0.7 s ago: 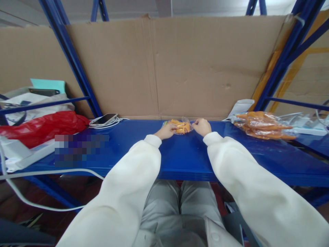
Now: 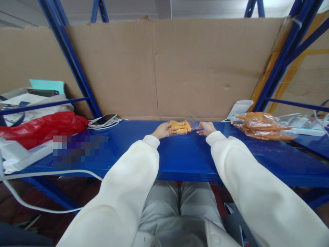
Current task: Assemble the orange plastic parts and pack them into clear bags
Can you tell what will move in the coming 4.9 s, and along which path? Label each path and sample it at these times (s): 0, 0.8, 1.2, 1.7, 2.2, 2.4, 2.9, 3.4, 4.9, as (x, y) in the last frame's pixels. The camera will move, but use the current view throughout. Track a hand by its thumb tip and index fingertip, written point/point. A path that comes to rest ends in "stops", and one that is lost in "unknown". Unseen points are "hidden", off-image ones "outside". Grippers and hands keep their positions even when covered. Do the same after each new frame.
small bunch of orange plastic parts: (180, 128) (183, 130) (180, 131) (180, 127) (180, 126) (180, 125) (179, 121) (181, 120) (181, 125)
left hand: (171, 128)/(175, 125) (177, 132)/(182, 131) (165, 127)/(167, 123) (172, 129)/(170, 128) (174, 130)/(174, 128) (173, 128)/(173, 124) (173, 123)/(167, 115) (176, 116)/(173, 109) (174, 126)/(173, 117)
right hand: (198, 126)/(197, 125) (195, 121)/(194, 122) (192, 127)/(193, 125) (190, 125)/(192, 124) (191, 126)/(192, 121) (192, 127)/(192, 123) (190, 124)/(188, 127) (190, 115)/(190, 117) (189, 122)/(187, 127)

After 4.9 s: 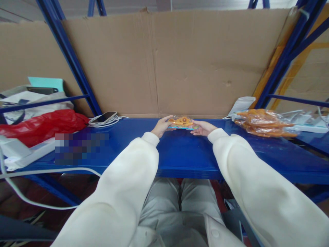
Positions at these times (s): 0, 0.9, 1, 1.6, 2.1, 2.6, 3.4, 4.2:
left hand: (174, 123)/(173, 115) (177, 123)/(173, 117) (177, 123)/(174, 116) (176, 119)/(174, 114) (176, 122)/(180, 123) (179, 118)/(177, 120) (176, 120)/(176, 122) (178, 116)/(177, 120)
right hand: (189, 120)/(188, 124) (185, 122)/(186, 125) (184, 123)/(185, 127) (190, 118)/(192, 118) (188, 121)/(193, 123) (187, 119)/(187, 121) (188, 117)/(188, 121) (188, 118)/(191, 121)

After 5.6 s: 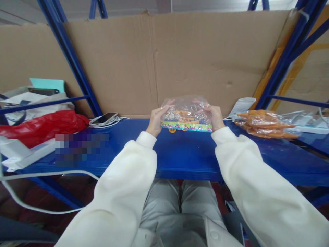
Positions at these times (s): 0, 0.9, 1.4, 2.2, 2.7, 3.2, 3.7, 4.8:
clear plastic bag with colorful header: (186, 115) (181, 116) (179, 123) (178, 126) (180, 129) (180, 131) (180, 135) (174, 126)
left hand: (170, 104)/(173, 103) (173, 113)/(173, 116) (163, 116)/(172, 120) (166, 119)/(171, 120) (168, 120)/(170, 123) (168, 122)/(168, 124) (167, 126)/(170, 126) (155, 112)/(161, 116)
right hand: (199, 105)/(194, 108) (189, 111)/(193, 117) unknown

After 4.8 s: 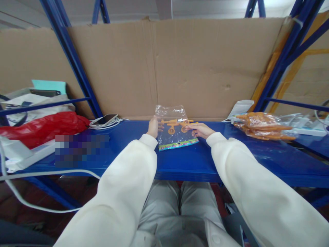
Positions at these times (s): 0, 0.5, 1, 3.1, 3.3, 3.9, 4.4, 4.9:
clear plastic bag with colorful header: (174, 128) (182, 117) (174, 114) hidden (127, 123) stops
left hand: (155, 113)/(161, 117) (182, 135)/(186, 119) (164, 119)/(174, 108) unknown
right hand: (186, 126)/(185, 127) (189, 122)/(186, 116) (188, 124)/(184, 117) (185, 125)/(183, 123) (185, 125)/(183, 123) (185, 127)/(184, 125) (190, 123)/(190, 120) (244, 117)/(240, 116)

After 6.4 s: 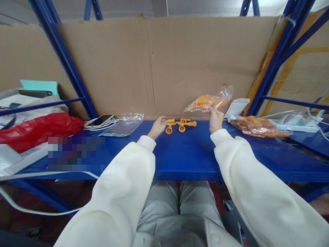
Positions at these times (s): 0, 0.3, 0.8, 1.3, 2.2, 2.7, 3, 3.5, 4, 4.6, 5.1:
clear plastic bag with colorful header: hidden (178, 122) (174, 126) (175, 126) (175, 119) (184, 120) (188, 119) (199, 118) (192, 117) (189, 115) (186, 109)
large bunch of orange plastic parts: hidden (179, 121) (174, 124) (176, 124) (175, 119) (185, 119) (189, 118) (199, 117) (194, 117) (188, 119) (189, 122)
left hand: (166, 121)/(166, 117) (167, 113)/(171, 117) (166, 119)/(166, 117) (167, 119)/(165, 117) (165, 116)/(163, 114) (173, 120)/(174, 117) (179, 122)/(178, 119) (187, 117)/(187, 118) (179, 116)/(180, 115) (180, 106)/(180, 105) (175, 99)/(174, 100)

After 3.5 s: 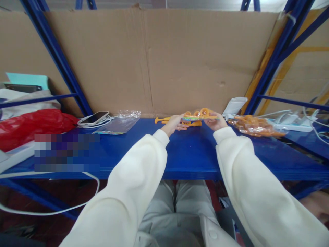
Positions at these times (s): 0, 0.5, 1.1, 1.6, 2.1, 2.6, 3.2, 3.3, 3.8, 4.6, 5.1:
clear plastic bag with colorful header: (198, 115) (192, 114) (189, 111) (186, 105) (181, 101) (179, 112) (181, 119) (179, 118) (177, 120) (174, 119) (177, 124)
large bunch of orange plastic parts: (199, 114) (194, 113) (188, 116) (189, 119) (190, 125) stops
left hand: (185, 115)/(186, 116) (177, 113)/(178, 112) (179, 103)/(179, 102) (174, 96)/(172, 97) (165, 89)/(166, 93) (167, 112)/(164, 111) (170, 116)/(167, 120) (168, 115)/(166, 119) (164, 115)/(164, 118) (161, 112)/(160, 115) (166, 114)/(165, 115)
right hand: (206, 112)/(207, 110) (204, 111)/(200, 110) (200, 104)/(199, 99) (199, 91)/(197, 85) (194, 87)/(193, 83) (191, 104)/(192, 102) (193, 113)/(195, 116) (193, 112)/(194, 116) (189, 114)/(192, 119) (185, 114)/(190, 118) (190, 115)/(193, 116)

